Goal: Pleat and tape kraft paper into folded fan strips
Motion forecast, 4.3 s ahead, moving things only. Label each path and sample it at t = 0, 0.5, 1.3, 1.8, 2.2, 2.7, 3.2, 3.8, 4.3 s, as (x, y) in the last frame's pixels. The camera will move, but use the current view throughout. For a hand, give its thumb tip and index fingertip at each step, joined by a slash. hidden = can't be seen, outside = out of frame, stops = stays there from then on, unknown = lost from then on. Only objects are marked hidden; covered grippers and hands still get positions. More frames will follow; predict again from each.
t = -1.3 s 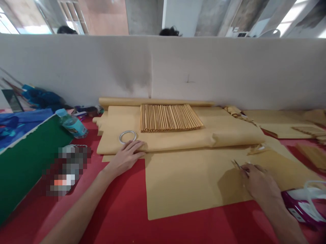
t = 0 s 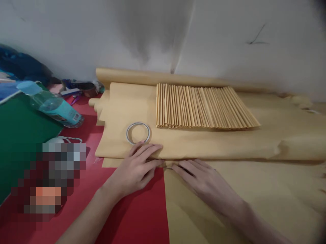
metal craft knife: (178, 168) (177, 168) (177, 169) (178, 169) (178, 169) (179, 170) (179, 169) (296, 187) (296, 187)
flat kraft paper sheet: (247, 198) (247, 198) (247, 198) (247, 198) (247, 198) (247, 198) (247, 198) (247, 198) (261, 200)
left hand: (153, 165)/(164, 164) (153, 166)/(165, 164) (159, 170)/(165, 165) (168, 173)/(166, 167) (168, 172)/(164, 168) (168, 173)/(165, 168) (169, 174)/(165, 168) (155, 167)/(165, 167) (154, 168)/(164, 167)
right hand: (182, 174)/(169, 169) (183, 172)/(171, 167) (182, 172)/(172, 166) (182, 171)/(173, 167) (184, 169)/(174, 166) (187, 168)/(176, 166) (187, 171)/(175, 166) (240, 238)/(233, 207) (211, 242)/(197, 224)

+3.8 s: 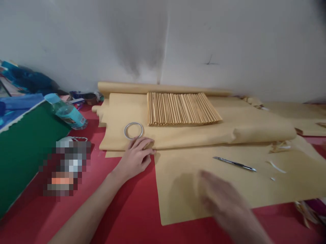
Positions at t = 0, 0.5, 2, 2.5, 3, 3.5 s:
left hand: (147, 154)/(155, 154) (146, 154)/(155, 154) (147, 154)/(155, 153) (160, 166)/(165, 161) (159, 169)/(164, 159) (158, 171)/(163, 161)
right hand: (205, 192)/(201, 173) (187, 197)/(178, 189) (194, 197)/(181, 191) (197, 162)/(197, 165) (197, 163)/(200, 167) (198, 163)/(202, 166)

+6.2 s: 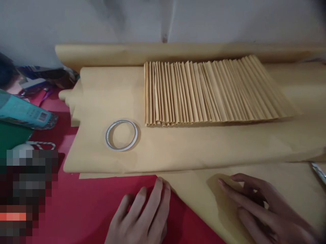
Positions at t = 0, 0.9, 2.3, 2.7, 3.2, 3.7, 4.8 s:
flat kraft paper sheet: (250, 202) (250, 201) (251, 203) (250, 202) (249, 202) (250, 202) (237, 203)

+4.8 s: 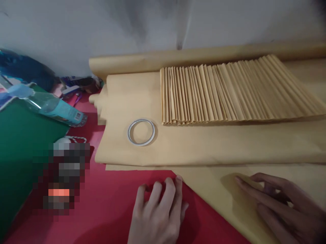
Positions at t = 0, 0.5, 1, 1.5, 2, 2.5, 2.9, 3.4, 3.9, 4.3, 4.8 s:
flat kraft paper sheet: (257, 200) (261, 206) (281, 208) (299, 203) (314, 210) (311, 211) outside outside outside outside outside
left hand: (179, 195)/(179, 177) (179, 196)/(177, 176) (175, 196)/(175, 176) (180, 206)/(193, 186) (180, 212)/(191, 188) (177, 207)/(191, 187) (176, 202)/(191, 185) (174, 200)/(189, 185) (163, 191)/(180, 179) (164, 190)/(178, 179) (165, 189)/(177, 180)

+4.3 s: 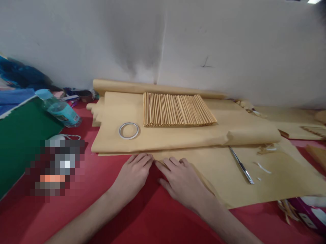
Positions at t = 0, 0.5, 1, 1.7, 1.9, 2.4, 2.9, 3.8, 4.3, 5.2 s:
metal craft knife: (241, 165) (241, 165) (241, 165) (239, 160) (236, 163) (165, 159) (159, 161) (161, 160) (163, 160) (167, 159)
flat kraft paper sheet: (232, 175) (232, 175) (238, 179) (234, 180) (234, 181) (225, 176) (200, 163) (196, 162) (197, 163) (199, 163)
left hand: (144, 166)/(153, 160) (144, 165)/(152, 160) (145, 165)/(154, 161) (155, 169)/(158, 162) (159, 176)/(159, 167) (157, 180)/(160, 171) (155, 183)/(160, 173) (157, 181)/(158, 169) (157, 181)/(159, 169) (156, 179)/(159, 168)
right hand: (160, 177)/(156, 164) (183, 194)/(175, 182) (229, 232)/(207, 215) (240, 158)/(238, 162) (234, 163)/(231, 164) (168, 160)/(162, 160) (166, 161)/(160, 160) (169, 159)/(162, 161) (173, 158)/(164, 159) (178, 157)/(169, 159)

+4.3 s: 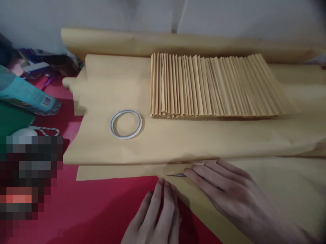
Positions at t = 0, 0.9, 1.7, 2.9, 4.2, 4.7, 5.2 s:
metal craft knife: (181, 175) (190, 175) (198, 174) (208, 174) (216, 173) (217, 173) (202, 173)
flat kraft paper sheet: (255, 198) (262, 200) (266, 200) (271, 201) hidden hidden (269, 195)
left hand: (171, 210)/(174, 188) (171, 207)/(175, 187) (169, 207)/(177, 183) (167, 207)/(182, 183) unknown
right hand: (204, 184)/(184, 175) (215, 184)/(193, 176) (222, 181)/(201, 173) (230, 180)/(211, 172) (240, 177)/(220, 171) (241, 177)/(223, 171) (221, 175)/(206, 170)

